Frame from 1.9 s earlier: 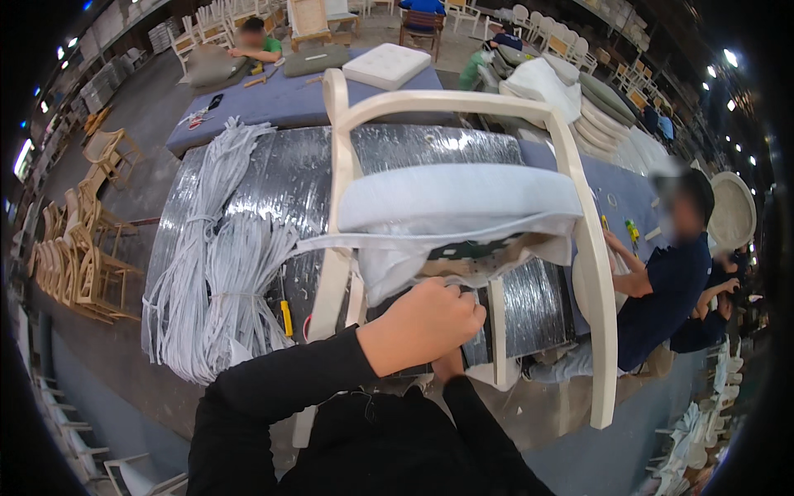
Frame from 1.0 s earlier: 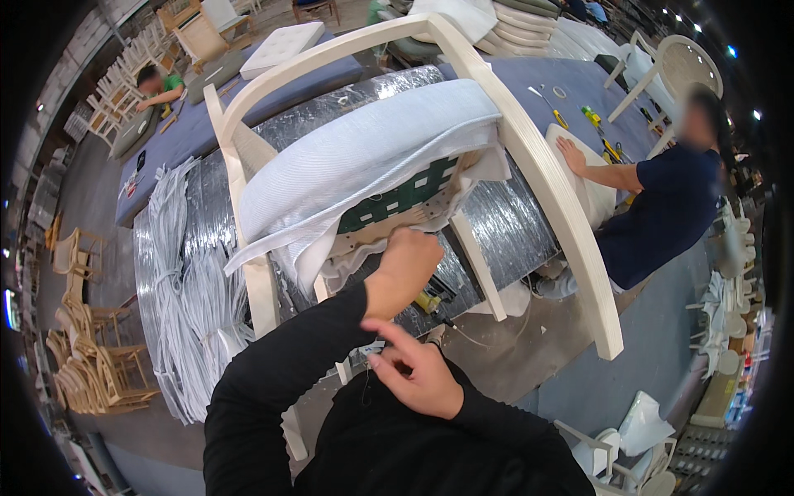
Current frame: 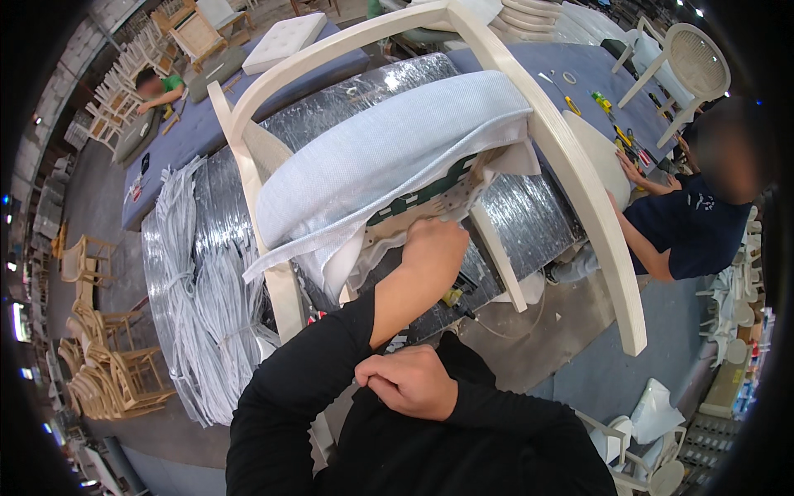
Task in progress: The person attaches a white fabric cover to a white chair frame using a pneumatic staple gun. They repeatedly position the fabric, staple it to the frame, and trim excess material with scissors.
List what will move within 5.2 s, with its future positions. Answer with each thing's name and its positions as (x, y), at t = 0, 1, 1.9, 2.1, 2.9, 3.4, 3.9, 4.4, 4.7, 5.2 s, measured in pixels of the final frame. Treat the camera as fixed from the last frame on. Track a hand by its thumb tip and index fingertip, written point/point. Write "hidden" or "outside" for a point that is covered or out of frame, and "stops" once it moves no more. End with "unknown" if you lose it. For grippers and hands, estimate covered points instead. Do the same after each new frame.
yellow pneumatic staple gun: (457, 294) (432, 274) (435, 276) (401, 273) (382, 269) (369, 271) (364, 270) (368, 271) (391, 244) (519, 207)
white fabric piping strip: (298, 246) (325, 218) (328, 203) (329, 202) (332, 207) (325, 204) (325, 203) (327, 205) (321, 197) (313, 252)
left hand: (443, 250)/(444, 249) (331, 226)/(319, 225) (322, 213)/(299, 229) (323, 212)/(299, 230) (330, 213)/(309, 225) (322, 209)/(304, 226) (323, 210)/(303, 228) (322, 212)/(302, 230) (318, 206)/(298, 222) (448, 135)/(449, 87)
right hand: (370, 373)/(365, 377) (437, 302)/(440, 279) (411, 298)/(412, 281) (373, 284)/(378, 260) (361, 275)/(370, 242) (353, 273)/(362, 239) (350, 279)/(361, 236) (350, 284)/(359, 243) (376, 273)/(388, 234) (474, 220)/(497, 185)

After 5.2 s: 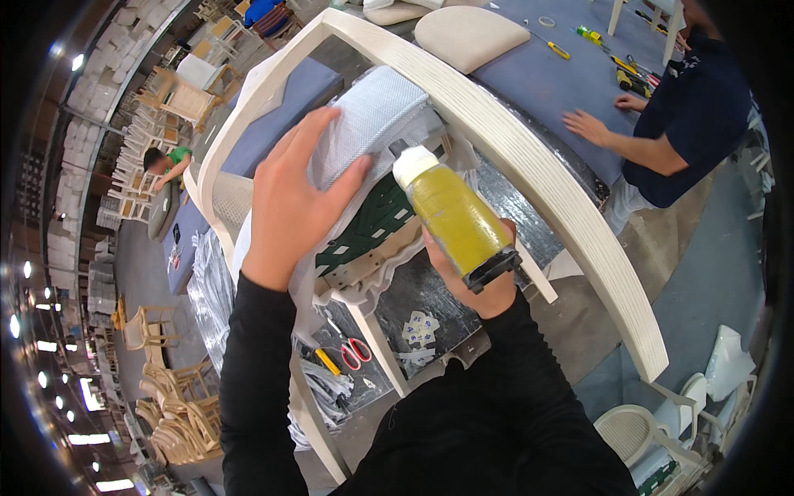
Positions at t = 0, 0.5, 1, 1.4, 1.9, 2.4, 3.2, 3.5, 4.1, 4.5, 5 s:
yellow pneumatic staple gun: (454, 219) (435, 204) (431, 206) (417, 219) (404, 230) (399, 239) (380, 261) (370, 269) (365, 280) (375, 279) (370, 282)
left hand: (355, 164)/(335, 113) (364, 156)/(353, 91) (364, 158)/(348, 98) (349, 169)/(342, 102) (335, 184)/(326, 115) (322, 202)/(306, 133) (308, 219)/(294, 149) (300, 227)/(289, 155) (294, 239)/(287, 164) stops
right hand: (418, 243)/(433, 197) (414, 228)/(425, 185) (409, 231)/(418, 191) (399, 242)/(408, 203) (391, 261)/(400, 215) (380, 265)/(385, 230) (363, 285)/(372, 241) (354, 289)/(361, 252) (348, 298)/(349, 266) (355, 292)/(354, 262) (348, 301)/(355, 257)

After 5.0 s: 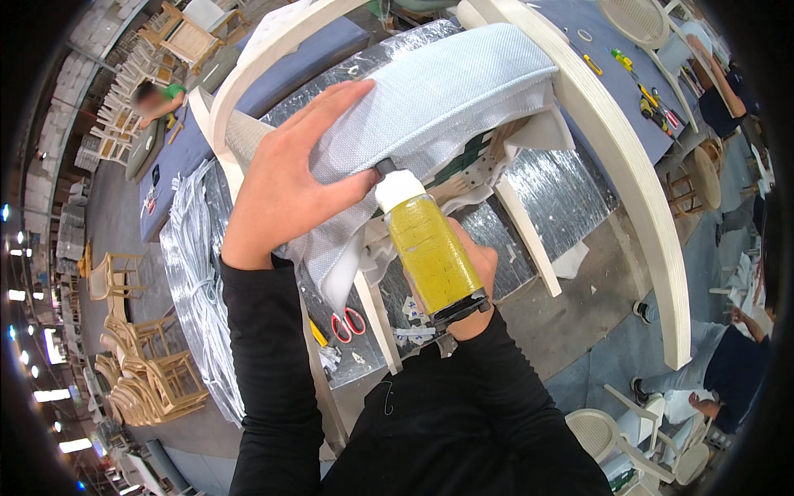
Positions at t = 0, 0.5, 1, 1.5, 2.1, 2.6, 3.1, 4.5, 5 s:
yellow pneumatic staple gun: (429, 247) (430, 246) (432, 252) (413, 255) (411, 256) (393, 265) (393, 263) (508, 327) (542, 268)
white fabric piping strip: (303, 254) (303, 254) (303, 254) (303, 254) (303, 254) (303, 254) (303, 254) (303, 254) (306, 275)
left hand: (356, 176)/(365, 86) (355, 177)/(363, 88) (356, 177)/(362, 89) (333, 191)/(346, 103) (340, 191)/(346, 103) (332, 195)/(345, 107) (313, 187)/(337, 109) (323, 192)/(319, 159) (288, 342)/(285, 337)
right hand: (396, 266)/(417, 215) (397, 259)/(413, 217) (404, 257)/(421, 213) (380, 285)/(404, 223) (389, 266)/(397, 233) (366, 297)/(387, 233) (373, 278)/(385, 239) (503, 335)/(517, 330) (545, 283)/(549, 271)

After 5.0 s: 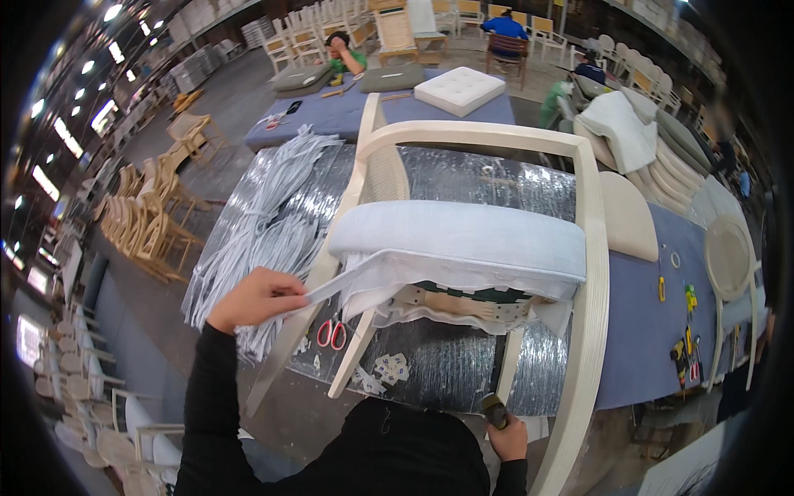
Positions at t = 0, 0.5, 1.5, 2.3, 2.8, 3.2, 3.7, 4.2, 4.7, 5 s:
yellow pneumatic staple gun: (494, 410) (493, 406) (478, 411) (417, 379) (347, 334) (346, 316) (342, 315) (346, 316) (346, 316) (352, 310)
white fabric piping strip: (341, 280) (358, 257) (349, 259) (347, 252) (348, 252) (344, 252) (343, 252) (345, 251) stops
left hand: (298, 306)/(298, 302) (354, 270)/(352, 261) (343, 269)/(339, 262) (343, 258)/(337, 256) stops
right hand: (487, 422)/(497, 416) (486, 415)/(498, 409) (470, 421)/(484, 417) (401, 397)/(418, 387) (332, 333)/(346, 312) (343, 312)/(363, 291) (345, 312)/(359, 289) (356, 314)/(360, 290) (351, 314)/(359, 290) (346, 313)/(362, 290)

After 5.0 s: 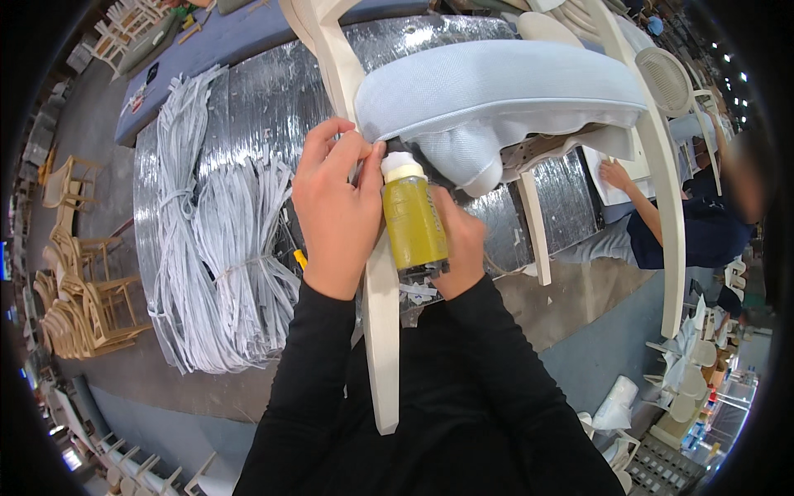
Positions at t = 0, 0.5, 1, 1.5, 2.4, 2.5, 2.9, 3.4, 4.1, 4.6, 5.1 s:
yellow pneumatic staple gun: (413, 218) (455, 216) (481, 198) (478, 196) (454, 206) (451, 205) (438, 210) (423, 214) (412, 215) (399, 219) (395, 223)
white fabric piping strip: (383, 138) (407, 131) (378, 161) stops
left hand: (377, 151)/(363, 158) (411, 127)/(402, 89) (448, 119)/(462, 51) (441, 119)/(459, 52) (421, 125)/(448, 53) (421, 128)/(450, 52) (410, 128)/(446, 53) (396, 135)/(441, 53) (384, 138)/(438, 53) (373, 120)/(431, 53) (376, 121)/(433, 55)
right hand: (402, 227)/(418, 186) (432, 221)/(459, 183) (457, 197)/(484, 168) (449, 202)/(479, 169) (426, 218)/(463, 167) (426, 218)/(461, 166) (421, 227)/(453, 171) (413, 227)/(443, 175) (417, 214)/(432, 182) (412, 217)/(419, 185) (409, 219)/(416, 187)

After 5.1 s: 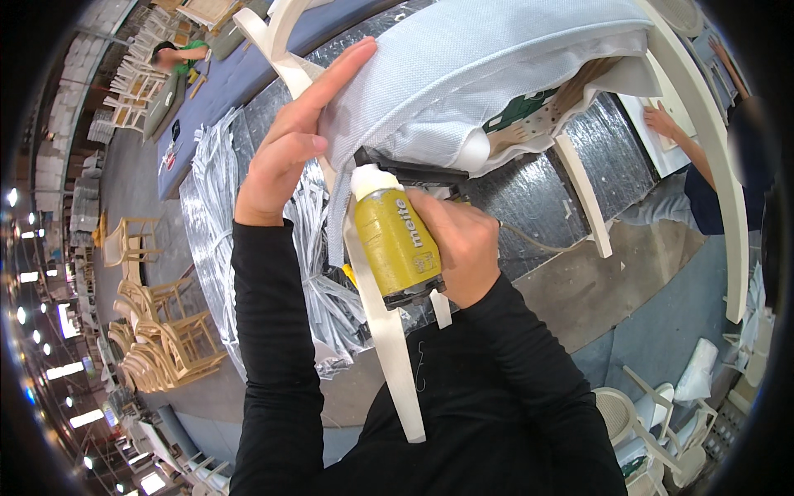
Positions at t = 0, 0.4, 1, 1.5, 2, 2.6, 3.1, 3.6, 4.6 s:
yellow pneumatic staple gun: (395, 236) (398, 231) (542, 318) (575, 252) (585, 205) (590, 162) (593, 162) (588, 163) (703, 140)
left hand: (315, 151)/(370, 51) (318, 134)/(370, 52) (361, 84)/(364, 60) (493, 89)/(465, 1) (479, 69)/(440, 8) outside/(431, 0) (474, 39)/outside (532, 55)/outside (451, 20)/(438, 18)
right hand: (412, 227)/(405, 194) (406, 233)/(406, 192) (543, 330)/(548, 314) (577, 267)/(580, 253) (604, 195)/(610, 174) (590, 184)/(599, 159) (592, 179)/(601, 158) (588, 183)/(597, 163) (728, 158)/(659, 155)

